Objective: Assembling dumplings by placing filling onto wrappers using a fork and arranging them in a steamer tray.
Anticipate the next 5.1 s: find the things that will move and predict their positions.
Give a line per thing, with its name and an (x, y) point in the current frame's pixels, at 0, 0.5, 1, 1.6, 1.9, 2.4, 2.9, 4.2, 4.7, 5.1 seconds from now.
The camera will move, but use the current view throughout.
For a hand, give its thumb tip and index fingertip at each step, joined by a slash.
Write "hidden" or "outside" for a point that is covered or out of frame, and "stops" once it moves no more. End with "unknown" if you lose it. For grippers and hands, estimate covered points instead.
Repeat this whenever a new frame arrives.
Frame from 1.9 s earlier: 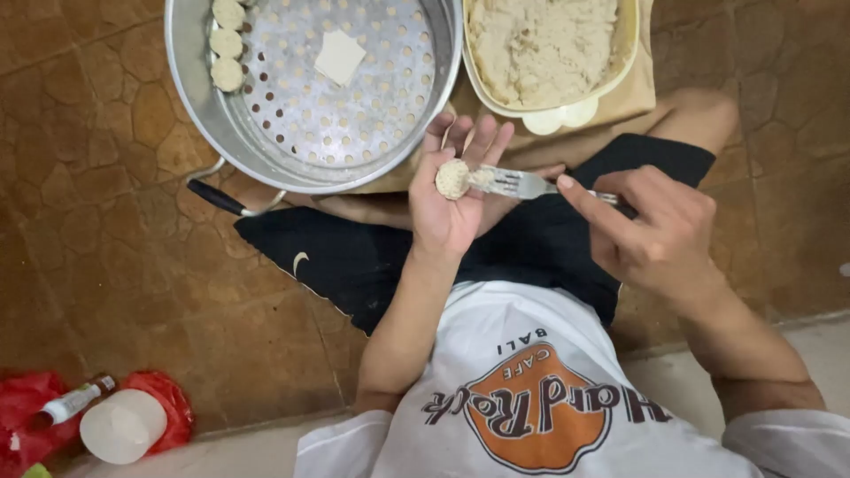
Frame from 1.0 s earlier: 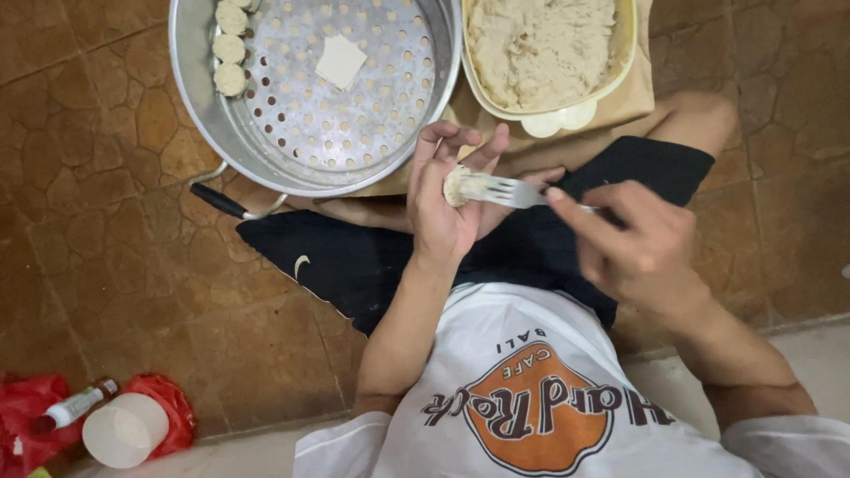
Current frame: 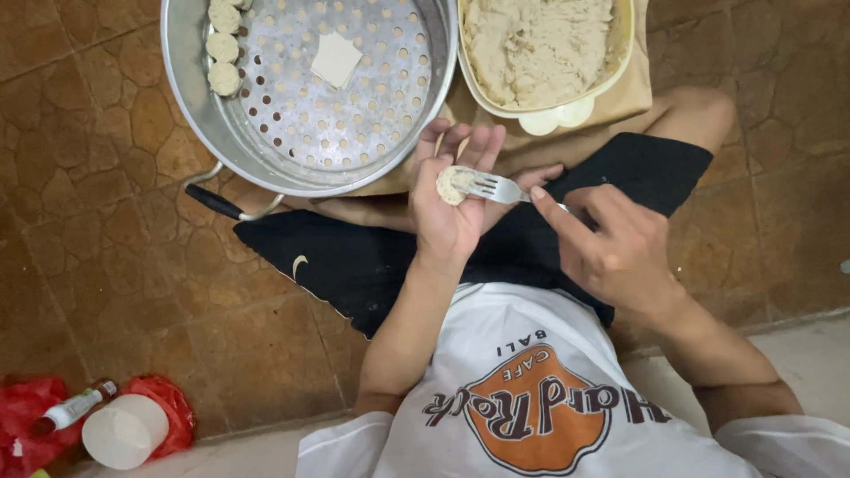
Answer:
metal fork with black handle: (527, 197) (524, 196) (543, 190) (638, 79) (602, 91) (592, 97) (577, 102) (583, 99) (587, 102) (591, 103)
round open-top dumpling: (452, 186) (452, 189) (457, 179) (456, 171) (459, 161) (468, 157) (470, 162) (470, 152) stops
left hand: (451, 154)/(441, 122) (451, 158)/(439, 127) (448, 149)/(474, 110) (441, 139)/(470, 120) (445, 129)/(476, 112) (461, 117)/(490, 88) (463, 125)/(487, 88) (462, 117)/(488, 81) stops
right hand: (572, 209)/(534, 195) (564, 202)/(532, 195) (586, 195)/(552, 178) (668, 71)/(683, 87) (619, 80)/(648, 80) (614, 83)/(647, 99) (595, 100)/(611, 119) (588, 101)/(607, 106) (591, 103)/(598, 104) (598, 108)/(600, 105)

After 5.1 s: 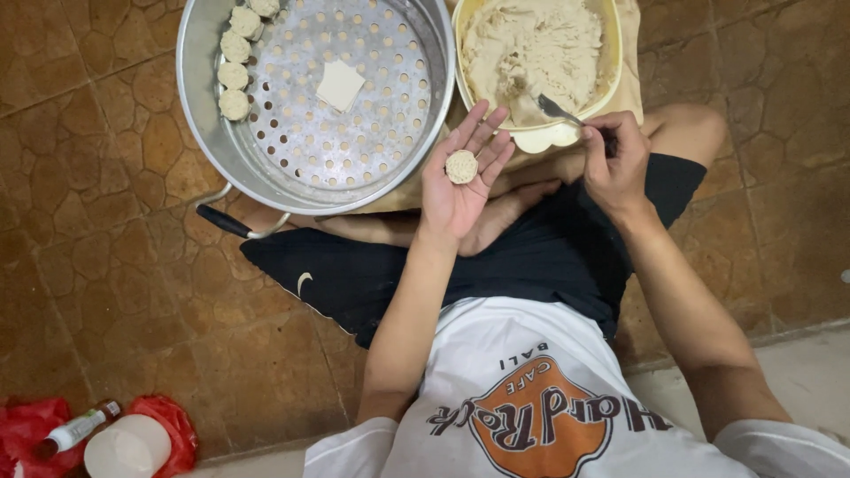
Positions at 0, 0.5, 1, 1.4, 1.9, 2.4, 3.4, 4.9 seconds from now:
metal fork with black handle: (576, 121) (563, 171) (602, 128) (606, 89) (573, 106) (585, 96) (591, 90) (527, 185)
round open-top dumpling: (461, 167) (464, 174) (458, 179) (470, 175) (471, 174) (475, 171) (476, 171) (461, 186)
left hand: (455, 134)/(482, 103) (458, 141)/(479, 106) (449, 143)/(476, 113) (466, 145)/(495, 121) (469, 143)/(495, 118) (471, 139)/(503, 114) (470, 139)/(505, 114) (455, 152)/(473, 121)
right hand: (584, 126)/(585, 123) (579, 169)/(571, 175) (615, 143)/(610, 136) (628, 89)/(635, 89) (609, 116)/(605, 104) (603, 84)/(619, 93) (604, 90)/(607, 92) (554, 183)/(541, 193)

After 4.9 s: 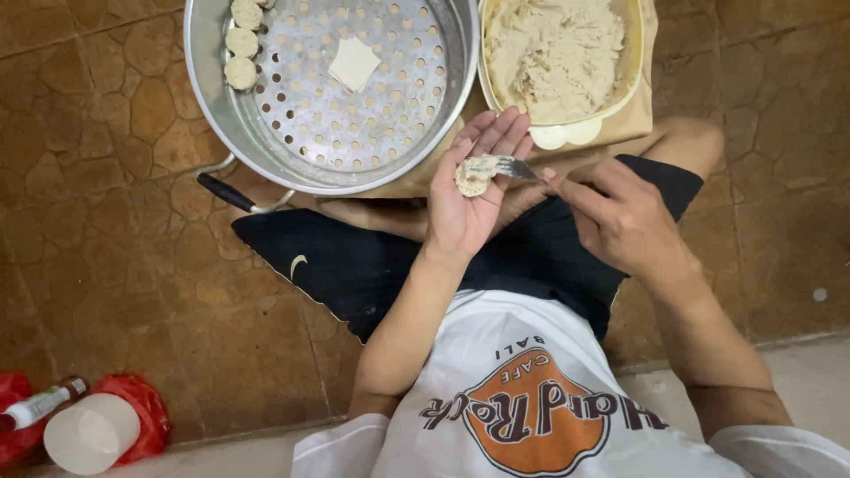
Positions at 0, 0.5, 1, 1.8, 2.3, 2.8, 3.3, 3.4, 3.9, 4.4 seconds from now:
metal fork with black handle: (542, 181) (543, 184) (547, 182) (598, 133) (567, 172) (588, 175) (573, 179) (595, 172) (634, 139) (650, 140)
round open-top dumpling: (471, 178) (465, 183) (466, 175) (495, 127) (491, 152) (484, 167) (487, 174) (487, 172) (493, 156) (500, 155)
left hand: (469, 142)/(490, 112) (469, 151)/(473, 112) (465, 144)/(469, 107) (492, 98)/(502, 67) (489, 122)/(499, 88) (483, 135)/(494, 95) (488, 143)/(504, 105) (486, 138)/(502, 103) (494, 122)/(515, 94) (504, 126)/(507, 81)
right hand: (569, 181)/(555, 190) (569, 185)/(551, 184) (582, 192)/(559, 185) (628, 177)/(608, 139) (610, 195)/(574, 166) (623, 193)/(595, 172) (616, 191)/(578, 167) (630, 195)/(603, 169) (649, 159)/(638, 132) (664, 161)/(652, 132)

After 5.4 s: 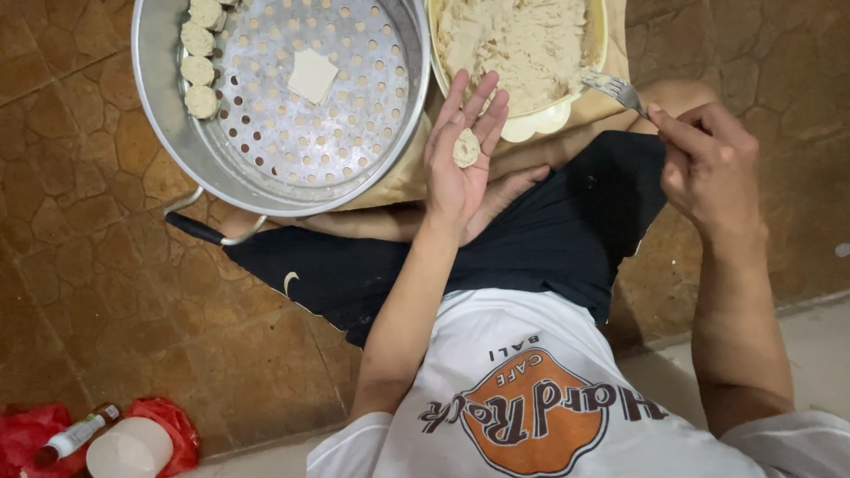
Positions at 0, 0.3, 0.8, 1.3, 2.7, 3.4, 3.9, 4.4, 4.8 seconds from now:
metal fork with black handle: (644, 113) (648, 101) (561, 154) (538, 153) (522, 175) (541, 187) (540, 206) (536, 203) (540, 198)
round open-top dumpling: (466, 149) (462, 148) (462, 150) (458, 158) (453, 168) (434, 168) (443, 183) (451, 182) (444, 180)
left hand: (461, 117)/(465, 73) (446, 112)/(465, 73) (445, 112)/(474, 73) (435, 122)/(464, 81) (450, 149)/(443, 93) (431, 158)/(421, 95) (446, 157)/(428, 105) (427, 154)/(461, 126) (409, 143)/(453, 117)
right hand: (670, 134)/(650, 107) (685, 117)/(662, 101) (617, 179)/(568, 147) (595, 172)/(550, 144) (560, 196)/(534, 173) (587, 204)/(557, 188) (592, 224)/(549, 200) (592, 222)/(545, 191) (594, 216)/(551, 189)

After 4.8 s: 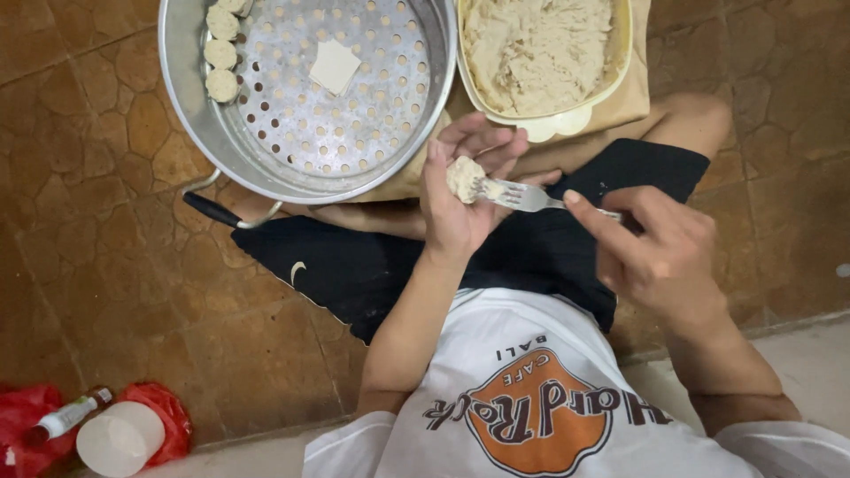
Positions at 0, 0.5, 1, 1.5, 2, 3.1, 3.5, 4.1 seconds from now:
metal fork with black handle: (559, 203) (546, 202) (571, 189) (566, 185) (565, 193) (546, 205) stops
left hand: (433, 139)/(479, 117) (434, 132)/(478, 116) (448, 134)/(488, 116) (413, 142)/(470, 107) (446, 131)/(468, 102) (463, 151)/(465, 116) (427, 126)/(482, 95) (461, 149)/(460, 107)
right hand: (612, 224)/(572, 195) (596, 220)/(557, 192) (618, 211)/(584, 181) (614, 198)/(579, 173) (609, 205)/(576, 181) (599, 226)/(557, 195) (603, 209)/(567, 189) (604, 222)/(566, 196)

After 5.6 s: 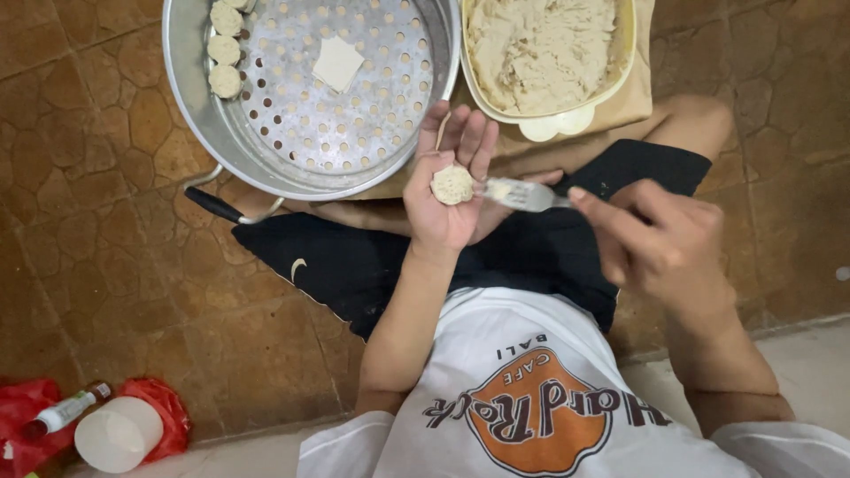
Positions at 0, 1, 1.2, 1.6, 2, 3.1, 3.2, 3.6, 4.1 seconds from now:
metal fork with black handle: (563, 202) (537, 205) (548, 203) (557, 198) (552, 193) (536, 192) (543, 192) (539, 191) (545, 201)
left hand: (450, 157)/(442, 103) (460, 147)/(466, 115) (452, 157)/(452, 131) (451, 156)/(455, 122) (456, 146)/(458, 106) (462, 155)/(460, 127) stops
right hand: (602, 223)/(575, 192) (584, 211)/(548, 201) (592, 209)/(560, 201) (594, 207)/(570, 189) (601, 204)/(565, 181) (575, 192)/(548, 190) (585, 193)/(560, 191) (586, 202)/(551, 185) (595, 213)/(559, 195)

